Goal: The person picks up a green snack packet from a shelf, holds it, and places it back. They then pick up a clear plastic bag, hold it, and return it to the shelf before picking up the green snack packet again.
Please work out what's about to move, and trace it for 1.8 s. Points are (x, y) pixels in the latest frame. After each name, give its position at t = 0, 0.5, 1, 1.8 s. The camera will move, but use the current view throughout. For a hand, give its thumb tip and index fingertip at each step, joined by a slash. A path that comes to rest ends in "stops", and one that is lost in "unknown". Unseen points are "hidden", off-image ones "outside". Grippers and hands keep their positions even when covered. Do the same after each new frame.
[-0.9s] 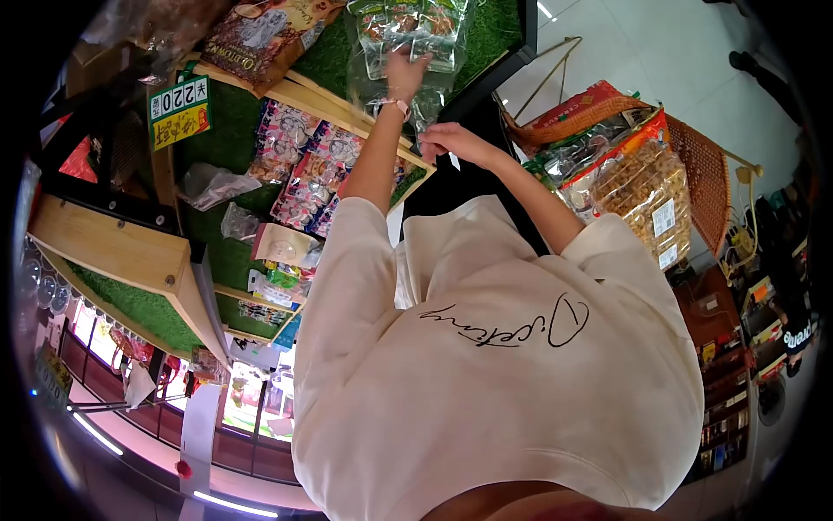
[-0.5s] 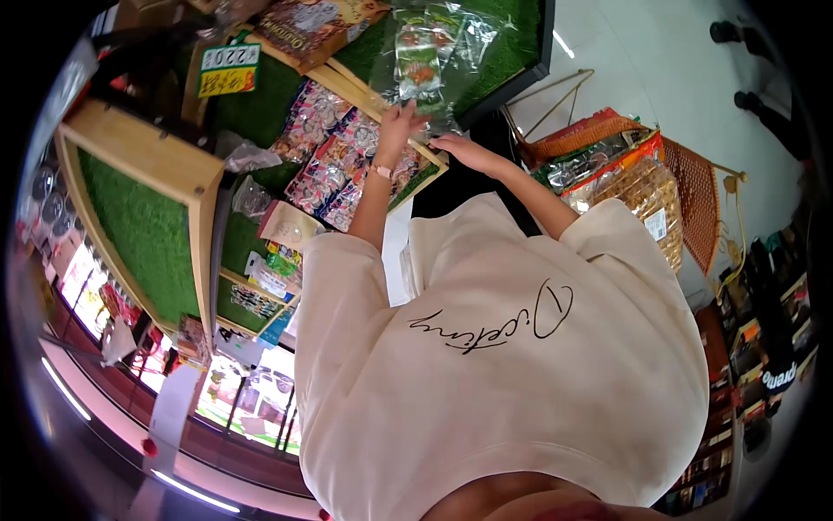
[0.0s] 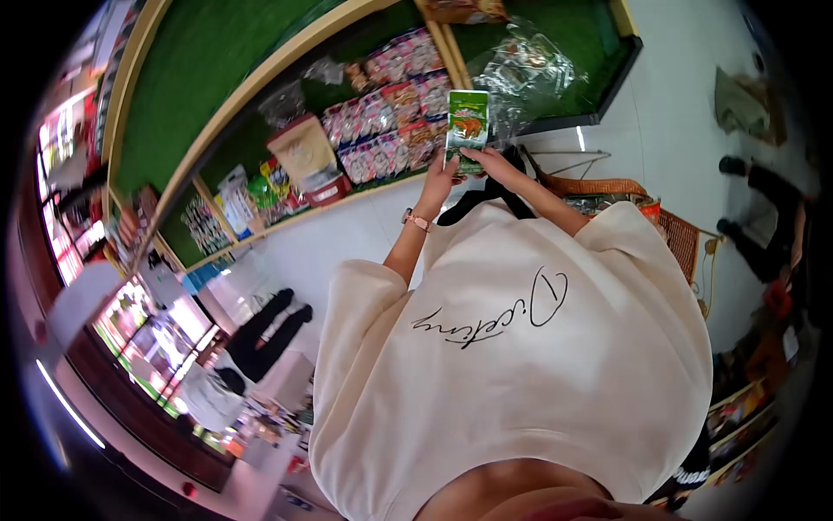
green snack packet: (467, 126) (368, 234) (326, 283) (219, 300)
left hand: (456, 157)/(461, 156) (365, 463)/(366, 463) (334, 507)/(331, 507) (189, 363)/(187, 352)
right hand: (465, 150)/(462, 160) (373, 250)/(385, 252) (335, 291)/(347, 292) (235, 309)/(234, 303)

